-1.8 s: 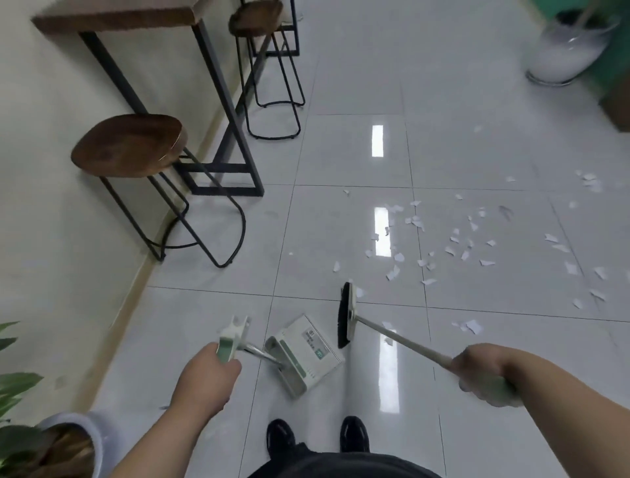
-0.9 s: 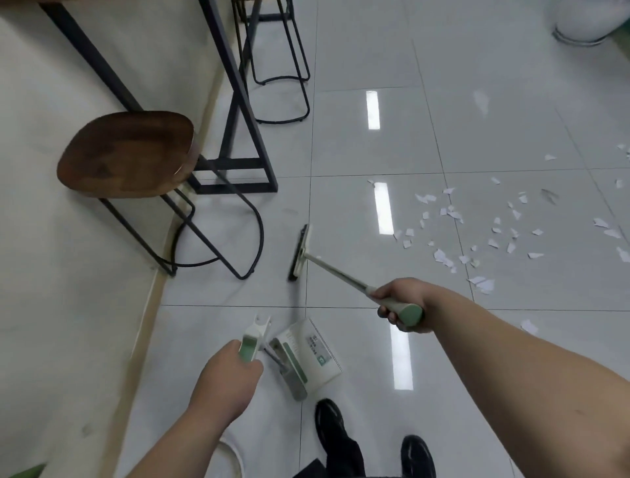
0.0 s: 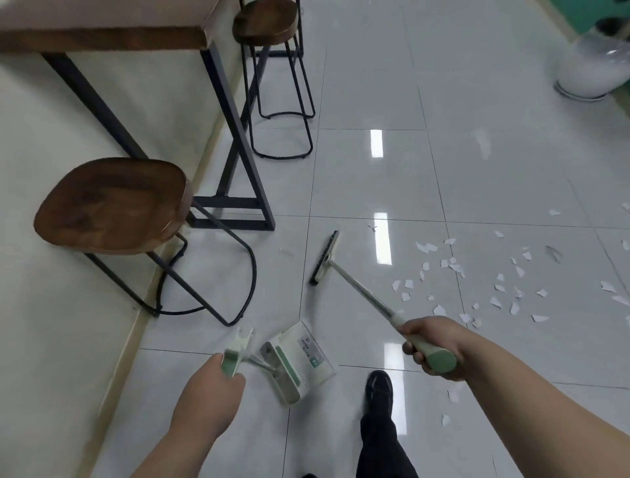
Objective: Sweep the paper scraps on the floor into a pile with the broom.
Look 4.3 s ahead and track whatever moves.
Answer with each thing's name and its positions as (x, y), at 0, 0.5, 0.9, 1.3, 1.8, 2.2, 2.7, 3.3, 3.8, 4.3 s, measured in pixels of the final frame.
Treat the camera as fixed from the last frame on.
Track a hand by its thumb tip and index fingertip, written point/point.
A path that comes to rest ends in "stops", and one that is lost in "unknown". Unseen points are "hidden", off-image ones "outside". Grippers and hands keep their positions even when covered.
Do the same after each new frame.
green and white broom: (360, 289) (369, 233) (438, 223) (419, 207) (319, 210) (383, 219) (468, 236) (454, 171) (526, 196) outside
green and white long-handled dustpan: (294, 363) (337, 292) (379, 255) (380, 239) (302, 237) (293, 216) (338, 199) (386, 184) (449, 172) (495, 189)
white paper scraps: (459, 286) (459, 286) (459, 286) (459, 286) (459, 286) (459, 286) (458, 235) (502, 197) (547, 209) (604, 224)
left hand: (230, 376)/(231, 379) (294, 303)/(294, 305) (330, 255)/(331, 258) (315, 243)/(317, 244) (254, 238)/(254, 241) (269, 211)/(271, 212) (304, 187)/(304, 188) (350, 168)/(348, 169) (421, 156)/(420, 157) (463, 152)/(462, 154)
right hand: (400, 332)/(398, 335) (394, 248)/(393, 256) (467, 243)/(465, 252) (452, 229)/(449, 240) (344, 225)/(347, 234) (416, 242)/(420, 255) (496, 265)/(497, 275) (473, 197)/(469, 204) (552, 220)/(545, 232) outside

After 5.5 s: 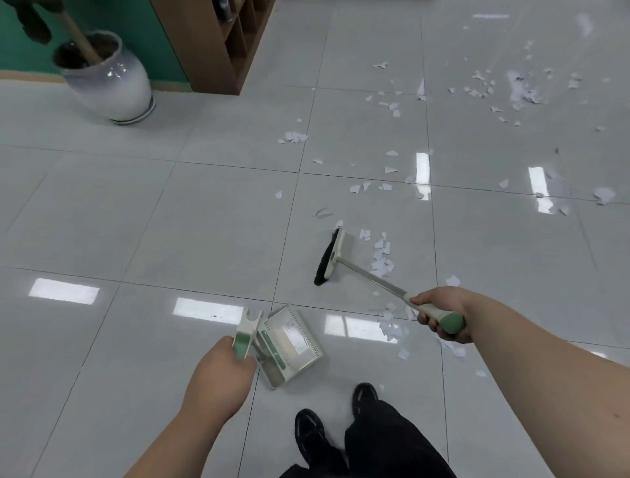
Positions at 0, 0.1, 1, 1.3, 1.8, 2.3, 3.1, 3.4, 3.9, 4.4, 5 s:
green and white broom: (372, 277) (387, 270) (578, 342) (527, 382) (424, 213) (393, 299) (381, 155) (381, 142) (415, 206) (417, 129) (378, 72)
green and white long-handled dustpan: (283, 347) (287, 330) (427, 252) (412, 232) (342, 160) (342, 150) (304, 158) (299, 139) (317, 137) (327, 134) (317, 123)
white paper scraps: (382, 261) (384, 251) (407, 233) (407, 233) (384, 190) (379, 158) (378, 149) (371, 109) (376, 105) (404, 99) (400, 72)
left hand: (242, 358)/(244, 362) (249, 339)/(249, 345) (378, 215)/(378, 216) (371, 184)/(372, 186) (321, 133)/(322, 135) (318, 127)/(316, 127) (285, 128)/(289, 132) (280, 119)/(281, 120) (290, 116)/(289, 117) (293, 109)/(296, 111) (265, 107)/(265, 108)
right hand: (412, 303)/(414, 311) (421, 297)/(422, 304) (567, 419)/(559, 409) (476, 398)/(480, 392) (390, 232)/(394, 229) (356, 303)/(360, 297) (365, 155)/(367, 156) (361, 161)/(365, 166) (388, 219)/(392, 214) (400, 142)/(404, 140) (383, 104)/(382, 104)

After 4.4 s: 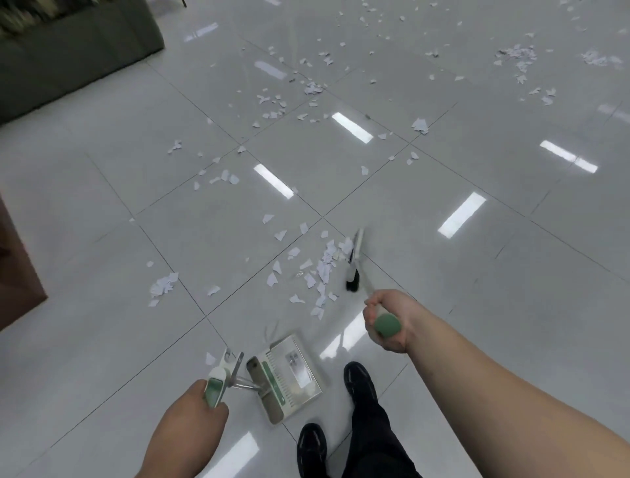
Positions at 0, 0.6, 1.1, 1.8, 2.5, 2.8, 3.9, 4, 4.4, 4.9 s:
green and white broom: (366, 283) (273, 264) (240, 354) (331, 228) (351, 276) (369, 228) (80, 273) (66, 280) (124, 257) (200, 193)
green and white long-handled dustpan: (282, 378) (253, 370) (250, 428) (285, 366) (270, 379) (283, 363) (91, 331) (67, 333) (42, 330) (91, 275)
white paper scraps: (323, 264) (285, 233) (285, 233) (297, 217) (310, 214) (313, 216) (285, 209) (285, 209) (285, 209) (279, 206)
left hand: (216, 404)/(220, 397) (179, 450)/(176, 447) outside (222, 432)/(226, 433) (217, 421)/(218, 425) (221, 405)/(222, 411) (19, 392)/(17, 395) (2, 390)/outside outside (36, 300)/(35, 302)
right hand: (364, 310)/(368, 308) (319, 300)/(315, 298) (282, 347)/(286, 346) (370, 223)/(369, 223) (404, 250)/(393, 255) (418, 217)/(419, 219) (125, 271)/(126, 270) (106, 277)/(110, 276) (161, 254)/(171, 256) (227, 194)/(231, 194)

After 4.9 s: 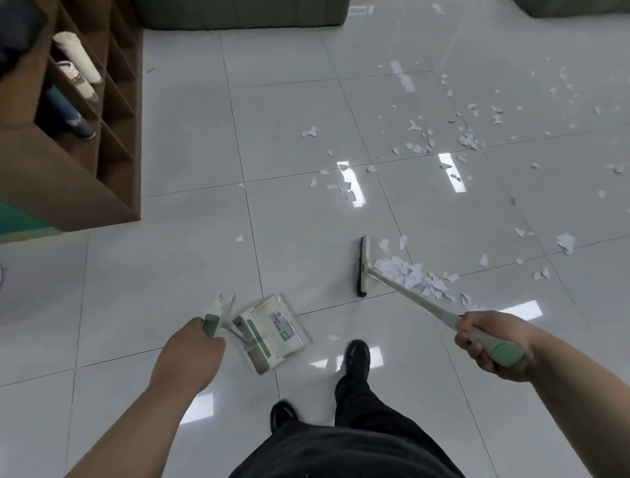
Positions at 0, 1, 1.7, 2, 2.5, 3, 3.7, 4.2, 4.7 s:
green and white broom: (413, 297) (409, 324) (451, 413) (496, 378) (596, 300) outside (354, 210) (310, 214) (391, 158)
green and white long-handled dustpan: (268, 334) (321, 360) outside (409, 429) (507, 334) (520, 304) (343, 257) (261, 259) (303, 212)
white paper scraps: (408, 276) (414, 278) (414, 278) (414, 278) (446, 284) (491, 289) (477, 265) stops
left hand: (210, 340)/(209, 342) (265, 389)/(267, 393) outside (363, 452)/(365, 460) (465, 343)/(465, 342) (476, 298)/(478, 299) (292, 277)/(294, 280) (221, 279)/(222, 282) (254, 220)/(256, 219)
right hand: (458, 332)/(456, 328) (477, 333)/(457, 333) (535, 437)/(520, 433) (589, 407)/(558, 397) outside outside (393, 227)/(385, 224) (351, 221)/(350, 226) (424, 173)/(421, 175)

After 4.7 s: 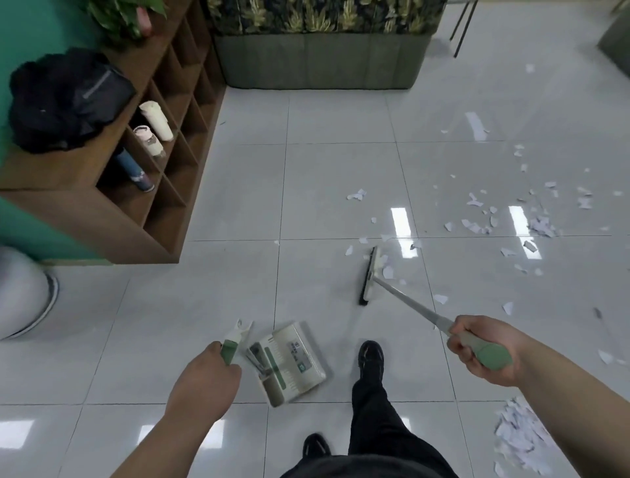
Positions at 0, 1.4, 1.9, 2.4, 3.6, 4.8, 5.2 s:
green and white broom: (411, 304) (529, 222) (487, 166) (387, 127) (545, 140) (585, 185) (617, 193)
green and white long-handled dustpan: (285, 364) (406, 201) (405, 175) (356, 136) (477, 133) (528, 128) (546, 129)
left hand: (223, 370)/(225, 371) (365, 188)/(364, 189) (365, 156)/(365, 159) (326, 127)/(326, 127) (444, 106)/(443, 108) (508, 105)/(506, 107) (533, 109)/(531, 109)
right hand: (451, 338)/(448, 336) (580, 250)/(587, 255) (526, 194)/(525, 195) (406, 143)/(407, 146) (563, 164)/(560, 168) (589, 204)/(582, 211) (596, 204)/(586, 217)

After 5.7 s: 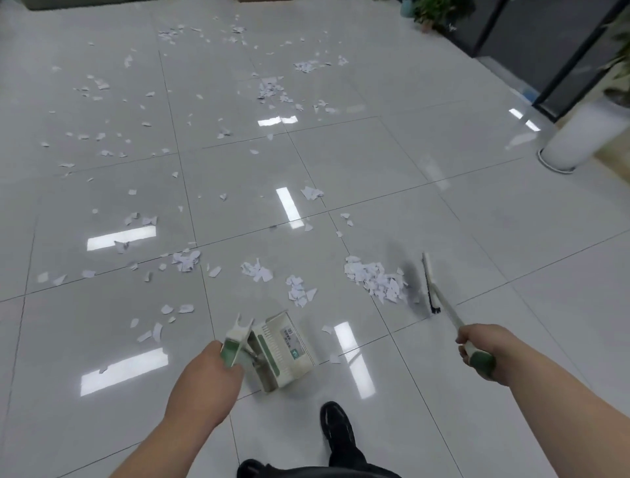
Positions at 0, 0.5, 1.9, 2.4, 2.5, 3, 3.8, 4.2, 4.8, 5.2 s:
green and white broom: (451, 312) (457, 289) (411, 333) (309, 442) (270, 445) (169, 340) (244, 259) (200, 202) (84, 195) outside
green and white long-handled dustpan: (279, 352) (325, 335) (284, 395) outside outside outside (117, 296) (102, 267) (2, 295) outside
white paper scraps: (376, 278) (376, 278) (376, 278) (376, 278) (376, 278) (230, 267) (195, 218) (184, 193) (73, 155) outside
left hand: (229, 365)/(228, 370) (268, 360)/(271, 360) (216, 443)/(221, 445) outside outside outside (32, 329)/(35, 328) (21, 302)/(24, 303) outside outside
right hand: (464, 347)/(462, 345) (446, 308)/(443, 304) (419, 362)/(416, 359) outside/(286, 477) (235, 472)/(242, 465) (181, 337)/(184, 332) (224, 272)/(228, 270) (191, 197)/(195, 193) (92, 225)/(98, 223) outside

